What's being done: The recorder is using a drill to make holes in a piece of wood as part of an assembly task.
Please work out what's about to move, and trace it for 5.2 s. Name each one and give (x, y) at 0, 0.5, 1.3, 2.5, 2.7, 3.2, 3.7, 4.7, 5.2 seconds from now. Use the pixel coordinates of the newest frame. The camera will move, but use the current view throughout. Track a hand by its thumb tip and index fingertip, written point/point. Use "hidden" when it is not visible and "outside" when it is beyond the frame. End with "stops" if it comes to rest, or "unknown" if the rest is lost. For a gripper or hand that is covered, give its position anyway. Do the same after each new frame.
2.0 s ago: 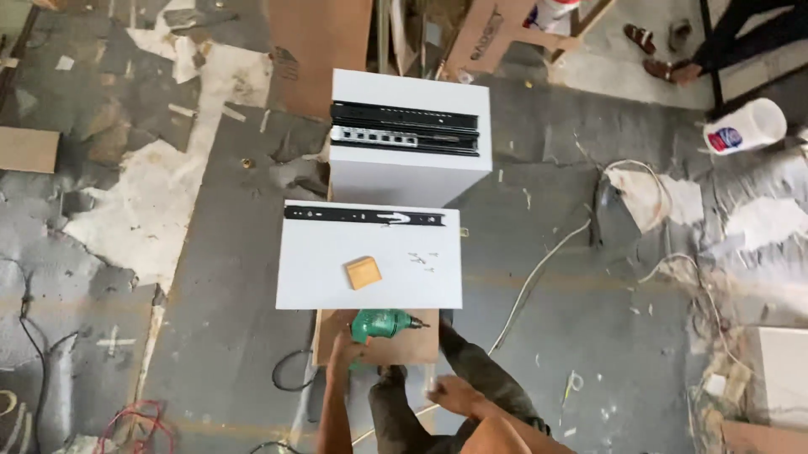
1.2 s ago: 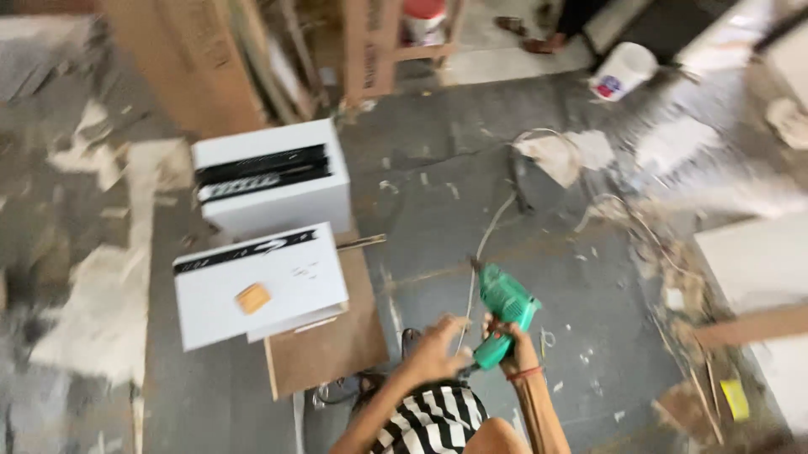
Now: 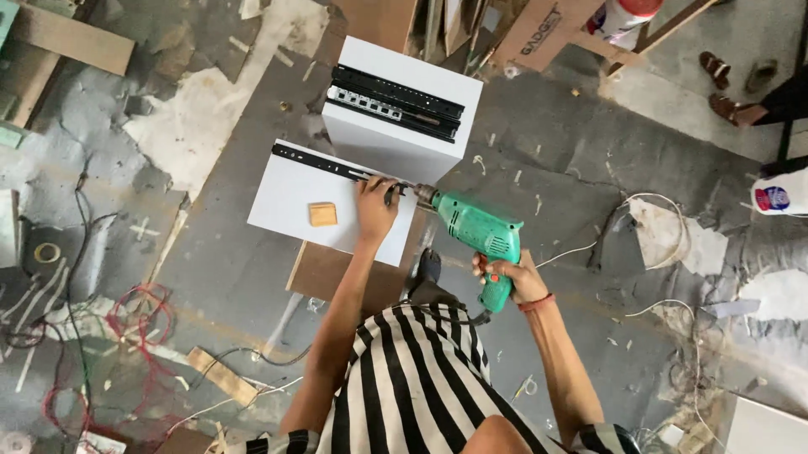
green electric drill: (481, 232) (472, 218) (456, 191) (420, 163) (422, 164) (425, 164) (426, 166) (428, 174) (430, 171)
left hand: (396, 190)/(394, 182) (395, 190)/(395, 181) (395, 191)/(397, 180) (392, 189)/(390, 169) (397, 190)/(393, 175) (367, 210)/(362, 184) (340, 211)/(341, 193) (392, 180)/(405, 170) (398, 193)/(409, 170)
right hand: (491, 267)/(481, 248) (486, 253)/(476, 242) (471, 217)/(469, 216) (447, 180)/(462, 173) (449, 181)/(463, 176) (450, 184)/(464, 178) (451, 185)/(465, 181) (449, 194)/(464, 183) (447, 196)/(463, 190)

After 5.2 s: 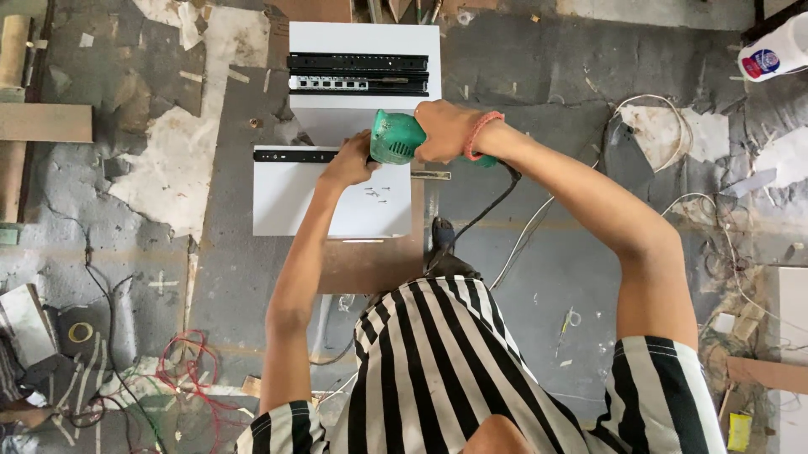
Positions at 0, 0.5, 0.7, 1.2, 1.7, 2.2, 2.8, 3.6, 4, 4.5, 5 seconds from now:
green electric drill: (399, 137) (399, 136) (400, 138) (400, 139) (398, 136) (388, 140) (384, 133) (382, 134) (380, 135) (385, 135) (410, 126)
right hand: (424, 157)/(438, 147) (426, 157)/(441, 147) (427, 157)/(440, 145) (425, 160)/(439, 142) (420, 157)/(440, 146) (421, 155)/(426, 139) (421, 151)/(425, 137) (417, 153)/(421, 132) (414, 156)/(420, 134) (416, 156)/(423, 133) (435, 144)/(448, 122)

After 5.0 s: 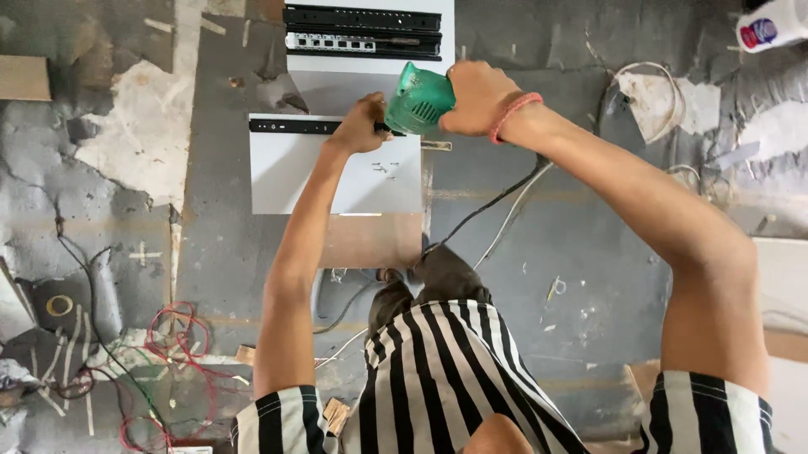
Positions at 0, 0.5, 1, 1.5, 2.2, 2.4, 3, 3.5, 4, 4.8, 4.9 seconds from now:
green electric drill: (420, 101) (417, 102) (415, 103) (414, 97) (410, 104) (412, 103) (411, 101) (414, 104) stops
left hand: (390, 138)/(378, 126) (394, 146)/(397, 124) (390, 148)/(394, 124) (393, 141)/(399, 124) (392, 138)/(392, 132) (391, 137)/(394, 131) (389, 136)/(390, 131) stops
right hand: (448, 123)/(463, 98) (451, 115)/(459, 95) (449, 118)/(457, 95) (449, 115)/(460, 95) (443, 130)/(451, 109) (445, 129)/(455, 108) (443, 125)/(452, 105) (445, 128)/(459, 105) stops

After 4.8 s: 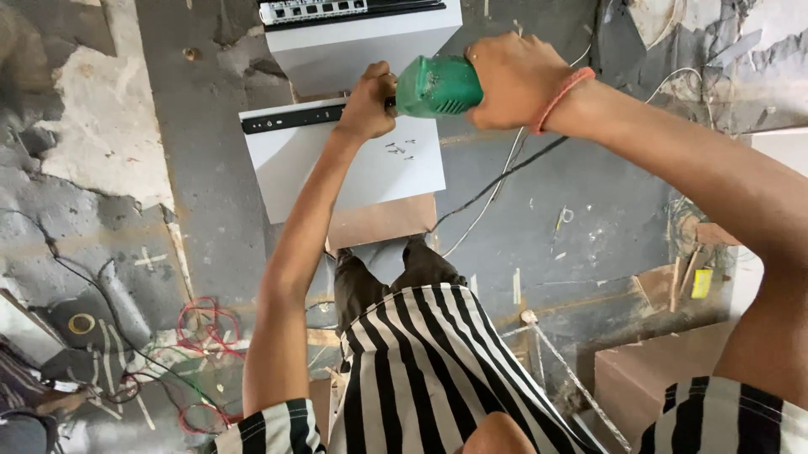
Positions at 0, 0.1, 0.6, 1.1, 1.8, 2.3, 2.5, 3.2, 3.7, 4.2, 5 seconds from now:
green electric drill: (438, 87) (438, 86) (442, 96) (460, 106) (471, 136) (472, 144) (470, 142) (469, 141) (464, 135) (468, 146) (461, 154)
left hand: (389, 107)/(392, 101) (390, 107)/(392, 100) (402, 118)/(402, 98) (403, 127)/(409, 103) (402, 134)/(401, 111) (399, 129)/(398, 114) stops
right hand: (482, 111)/(487, 80) (480, 108)/(487, 79) (494, 114)/(491, 85) (501, 139)/(508, 106) (500, 169)/(504, 128) (500, 182)/(503, 136) (497, 181)/(501, 136) (496, 179)/(498, 135) (485, 170)/(493, 133) (484, 177)/(498, 138) (485, 180)/(496, 139)

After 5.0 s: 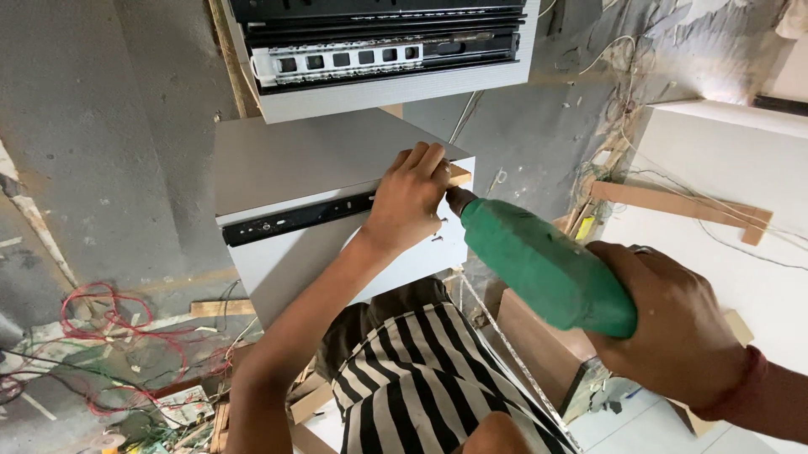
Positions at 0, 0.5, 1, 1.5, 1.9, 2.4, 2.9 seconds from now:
right hand: (592, 313)/(592, 252) (594, 315)/(592, 260) (592, 323)/(595, 260) (593, 309)/(592, 257) (599, 325)/(597, 258) (599, 321)/(595, 263) (607, 325)/(602, 264)

